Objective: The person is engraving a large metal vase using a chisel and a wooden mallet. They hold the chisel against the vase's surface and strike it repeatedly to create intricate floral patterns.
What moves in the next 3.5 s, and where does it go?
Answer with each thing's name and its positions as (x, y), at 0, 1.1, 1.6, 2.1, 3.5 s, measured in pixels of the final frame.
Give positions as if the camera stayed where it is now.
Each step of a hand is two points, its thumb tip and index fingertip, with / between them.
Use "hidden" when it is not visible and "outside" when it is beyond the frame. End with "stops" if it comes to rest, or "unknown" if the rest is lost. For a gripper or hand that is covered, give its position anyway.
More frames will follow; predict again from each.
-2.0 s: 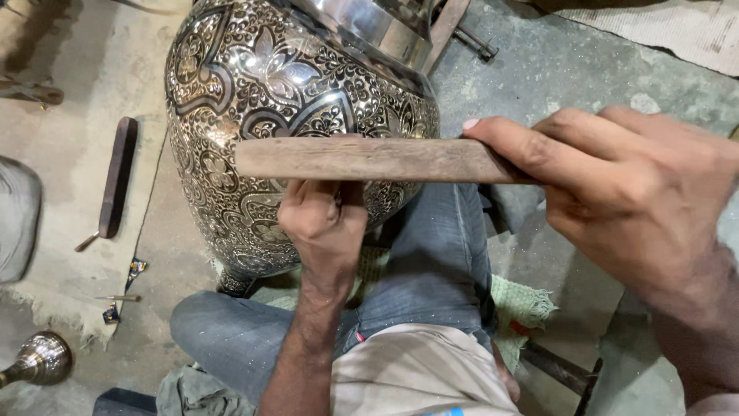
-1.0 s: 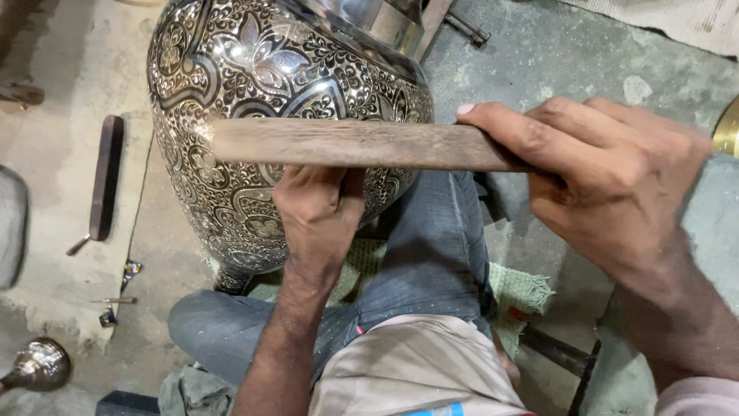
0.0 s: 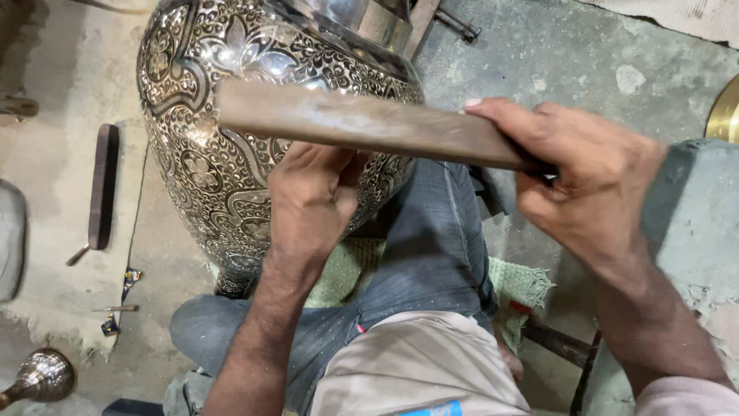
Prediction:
flat wooden mallet stick: (387, 125) (449, 102) (493, 122) (450, 136) (446, 145)
small metal chisel: hidden (392, 132) (401, 138) (408, 146) (406, 158)
left hand: (346, 163)/(363, 141) (377, 148)/(384, 134) (362, 148)/(392, 131) (378, 153)/(390, 146) (361, 175)/(388, 159)
right hand: (518, 145)/(493, 107) (515, 179)/(508, 122) (506, 196)/(516, 157) (502, 203)/(508, 176) (475, 217)/(482, 202)

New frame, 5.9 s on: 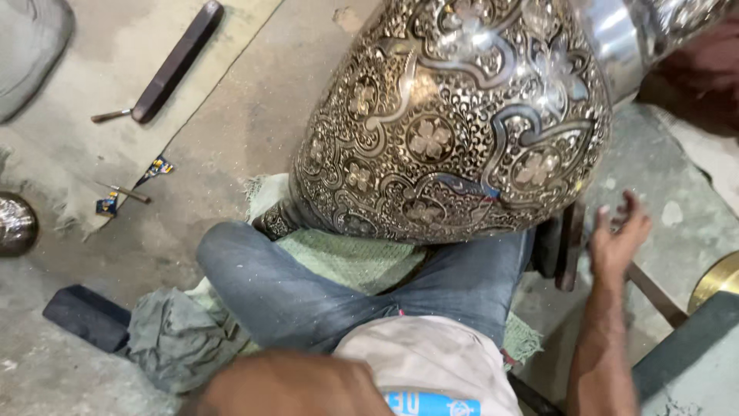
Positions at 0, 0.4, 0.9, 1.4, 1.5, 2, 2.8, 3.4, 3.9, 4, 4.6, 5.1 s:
flat wooden mallet stick: (569, 243) (569, 243) (569, 243) (569, 243) (569, 243) (569, 243) (589, 216) outside outside outside outside outside
small metal chisel: hidden (204, 195) (260, 209) (270, 224) (270, 229) (268, 229) (418, 142) (504, 145) (468, 188) (461, 198) (471, 197) (463, 197)
large engraved metal vase: (462, 121) (452, 114) (452, 115) (447, 122) (445, 118) (448, 112) (464, 105) stops
left hand: outside (215, 155)/(199, 147) (274, 166)/(268, 179) (282, 191)/(272, 197) (282, 197)/(277, 198) (280, 199)/(276, 195) (437, 160)/(420, 121) (523, 151)/(511, 123) (488, 157)/(481, 147) (479, 159)/(471, 148) (492, 167)/(485, 150) (486, 171)/(482, 165)
right hand: (600, 187)/(630, 165) outside outside outside outside outside (566, 220)/(592, 207) (716, 203)/outside outside outside outside outside

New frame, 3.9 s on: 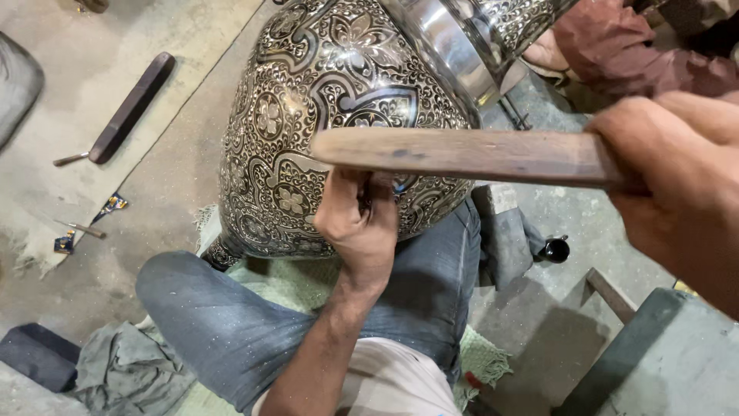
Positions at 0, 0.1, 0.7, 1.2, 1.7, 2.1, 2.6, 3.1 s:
flat wooden mallet stick: (479, 156) (431, 158) (463, 141) (443, 147) (425, 162) (450, 121) (477, 141) (498, 151)
small metal chisel: (365, 194) (363, 206) (366, 203) (366, 204) (368, 216) (373, 198) (380, 191) hidden
left hand: (380, 164)/(370, 154) (376, 167)/(365, 156) (382, 172)/(372, 157) (385, 179)/(379, 172) (384, 175)/(384, 162) (382, 178)/(385, 171) (402, 172)/(398, 159) (411, 161)/(418, 140)
right hand: (606, 179)/(595, 140) (606, 157)/(588, 135) (590, 162)/(569, 134) (591, 173)/(577, 150) (585, 178)/(579, 154) (559, 153)/(560, 131) (579, 163)/(592, 154) (567, 180)/(577, 164)

